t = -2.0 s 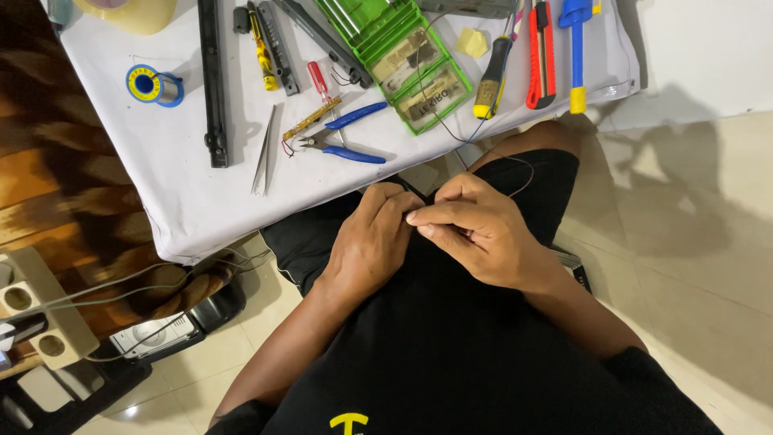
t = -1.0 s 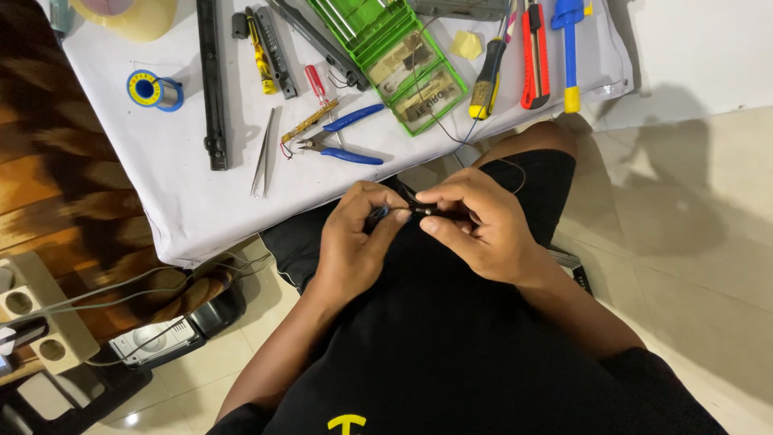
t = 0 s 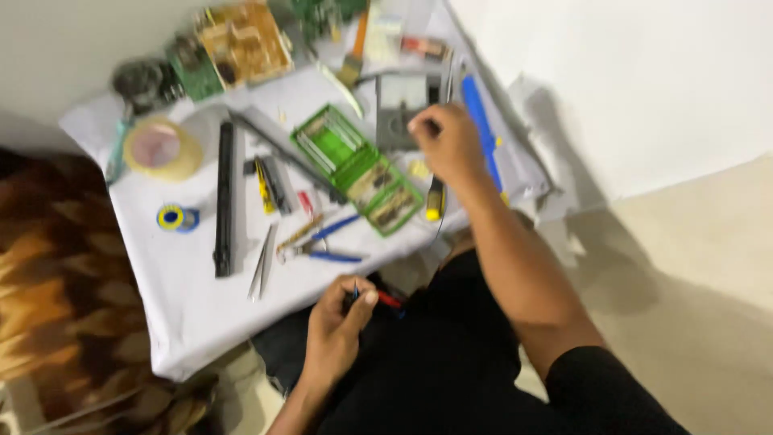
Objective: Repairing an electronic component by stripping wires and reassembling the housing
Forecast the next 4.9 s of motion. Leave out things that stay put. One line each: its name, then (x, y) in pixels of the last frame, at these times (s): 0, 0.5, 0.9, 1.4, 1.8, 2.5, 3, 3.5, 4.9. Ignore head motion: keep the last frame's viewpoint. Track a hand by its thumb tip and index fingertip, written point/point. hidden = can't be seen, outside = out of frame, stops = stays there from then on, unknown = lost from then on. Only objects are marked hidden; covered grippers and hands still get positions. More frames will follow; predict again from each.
metal heating plate with wires: (350, 300) (353, 274) (351, 283) (349, 294) (348, 296) (337, 290) (369, 286) (361, 291) (364, 294)
red multimeter probe: (388, 298) (386, 280) (387, 289) (387, 298) (387, 300) (377, 294) (406, 285) (400, 290) hidden
black multimeter probe: (432, 128) (411, 119) (422, 114) (435, 108) (412, 121) hidden hidden hidden (425, 290)
left hand: (373, 293)/(372, 297) (375, 266)/(373, 268) (370, 276)/(368, 279) (368, 287)/(368, 290) (367, 290)/(366, 292) (357, 286)/(355, 289) (389, 281)/(388, 280) (379, 287)/(379, 286) (382, 288)/(382, 287)
right hand: (415, 126)/(416, 126) (398, 119)/(407, 119) (403, 126)/(398, 122) (421, 103)/(417, 110) (394, 121)/(409, 128) (466, 144)/(457, 124) (417, 284)/(407, 275) (404, 292)/(395, 281) (401, 298)/(396, 286)

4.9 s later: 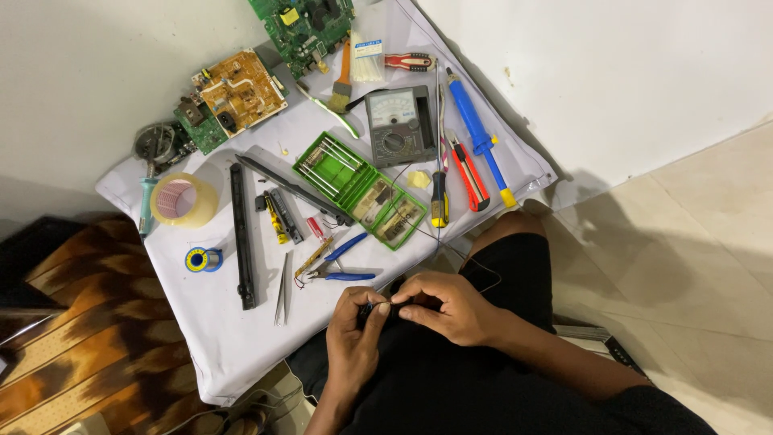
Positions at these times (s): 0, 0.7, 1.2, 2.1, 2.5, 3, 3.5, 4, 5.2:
metal heating plate with wires: (365, 312) (370, 311) (381, 318) (382, 317) (380, 318) (374, 325) (389, 334) (383, 347) (407, 337)
red multimeter probe: hidden hidden hidden hidden hidden (398, 301) (447, 297) (452, 293) (491, 281)
black multimeter probe: (423, 301) (389, 294) (411, 306) (420, 312) (423, 315) (418, 301) (429, 298) (442, 294) (480, 281)
left hand: (382, 304)/(382, 303) (388, 299)/(386, 297) (394, 303)/(393, 297) (394, 304)/(394, 300) (395, 306)/(393, 301) (381, 300)/(380, 291) (384, 319)/(375, 286) (381, 329)/(376, 302) (406, 317)/(403, 294)
right hand: (401, 312)/(394, 301) (402, 302)/(399, 294) (397, 310)/(388, 299) (396, 310)/(384, 308) (396, 312)/(387, 305) (398, 309)/(397, 297) (421, 305)/(422, 287) (417, 294)/(418, 291) (453, 285)/(462, 278)

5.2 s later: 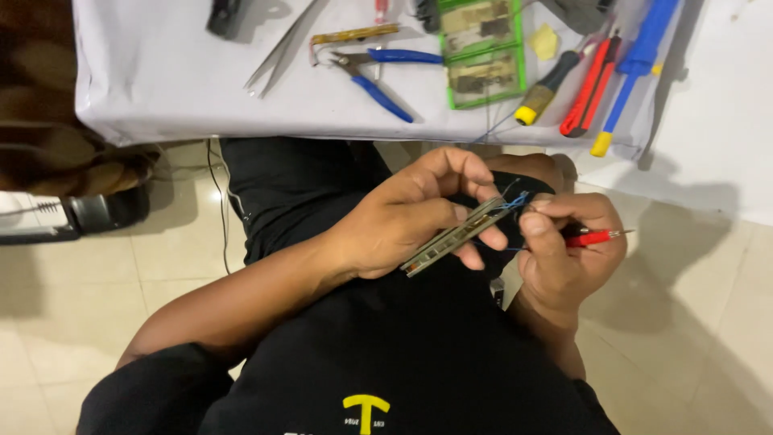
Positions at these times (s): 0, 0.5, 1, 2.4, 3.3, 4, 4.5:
metal heating plate with wires: (454, 237) (473, 229) (412, 217) (451, 205) (425, 189) (435, 199) (427, 191)
red multimeter probe: (588, 239) (593, 260) (538, 235) (552, 220) (484, 198) (509, 211) (517, 212)
left hand: (467, 213)/(488, 186) (487, 208)/(508, 183) (436, 178)/(461, 177) (446, 203)/(456, 195) (435, 192)/(437, 181) (449, 207)/(449, 196) (439, 198)/(443, 190)
right hand: (534, 212)/(546, 210) (521, 238)/(533, 237) (480, 232)/(492, 211) (524, 219)/(532, 192) (450, 199)/(456, 181) (478, 211)/(485, 201) (488, 211)/(495, 200)

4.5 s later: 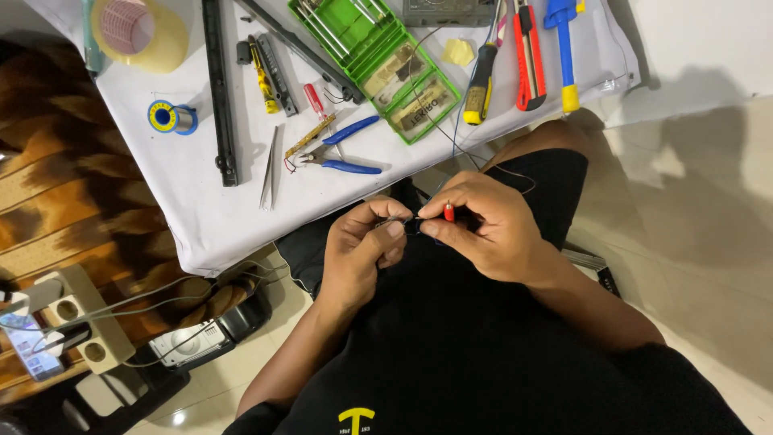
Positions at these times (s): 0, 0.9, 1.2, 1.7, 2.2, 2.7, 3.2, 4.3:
metal heating plate with wires: (389, 225) (372, 232) (377, 228) (396, 205) (388, 195) (357, 218) (372, 216) (387, 227)
red multimeter probe: (449, 214) (417, 222) (428, 219) (490, 130) (489, 145) (487, 171) hidden hidden
left hand: (400, 226)/(404, 217) (387, 231)/(387, 220) (407, 229)/(398, 216) (416, 205)/(420, 188) (397, 193)/(402, 179) (377, 206)/(377, 207) (393, 203)/(392, 205) (412, 216)/(406, 213)
right hand: (423, 224)/(425, 213) (392, 232)/(396, 219) (399, 225)/(404, 210) (467, 134)/(457, 144) (493, 108)/(476, 99) (506, 153)/(491, 117) (431, 206)/(423, 192) (418, 214)/(402, 213)

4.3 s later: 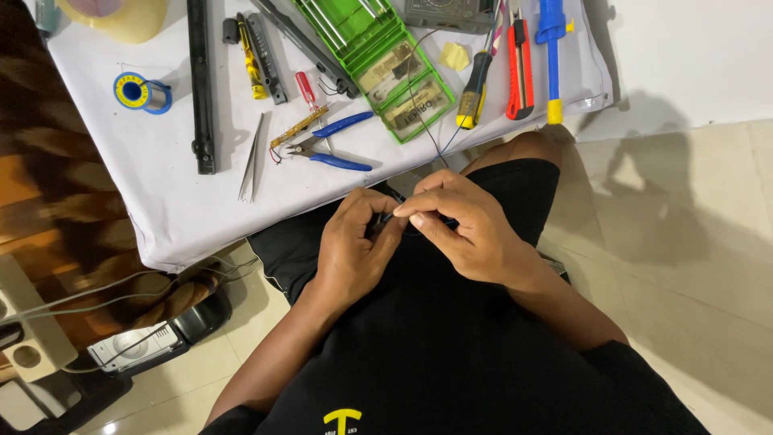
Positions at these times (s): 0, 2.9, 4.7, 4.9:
metal heating plate with wires: (377, 225) hidden hidden (442, 224)
left hand: (403, 214)/(397, 211) (378, 194)/(391, 188) unknown
right hand: (413, 211)/(396, 211) (486, 196)/(469, 177) (456, 232)/(450, 229) (452, 248)/(446, 222)

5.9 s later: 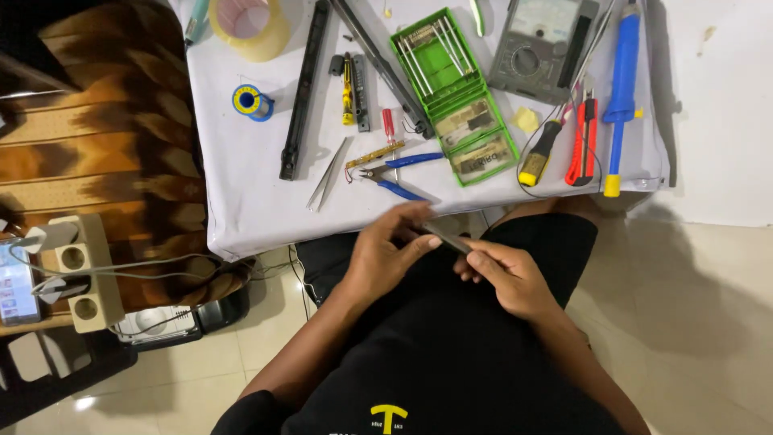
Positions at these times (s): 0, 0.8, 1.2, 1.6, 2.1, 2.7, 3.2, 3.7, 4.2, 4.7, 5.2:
long black plastic straightener housing: (304, 89) (307, 71) (271, 72) (271, 174) (372, 190) (453, 237) (439, 236) (430, 225) (453, 246) (437, 238) (401, 236)
metal heating plate with wires: (449, 238) (471, 223) (481, 230) (468, 224) (505, 229) (445, 221) (426, 218) (414, 199) (430, 204) (396, 198) (359, 204)
left hand: (439, 237)/(430, 211) (308, 136)/(290, 115) (295, 147)/(266, 119) (304, 216)/(300, 185) (378, 214)/(381, 184) (444, 249)/(447, 213) (433, 256)/(438, 216) (436, 245)/(437, 198) (457, 254)/(460, 204) (423, 242)/(426, 202) (382, 238)/(394, 207)
right hand: (473, 257)/(459, 245) (480, 249)/(482, 220) (487, 251)/(488, 226) (477, 246)/(476, 227) (499, 260)/(497, 228) (459, 246)/(480, 221) (429, 246)/(449, 217) (421, 242)/(421, 215) (448, 249)/(446, 227) (462, 284)/(481, 224) (432, 278)/(437, 239)

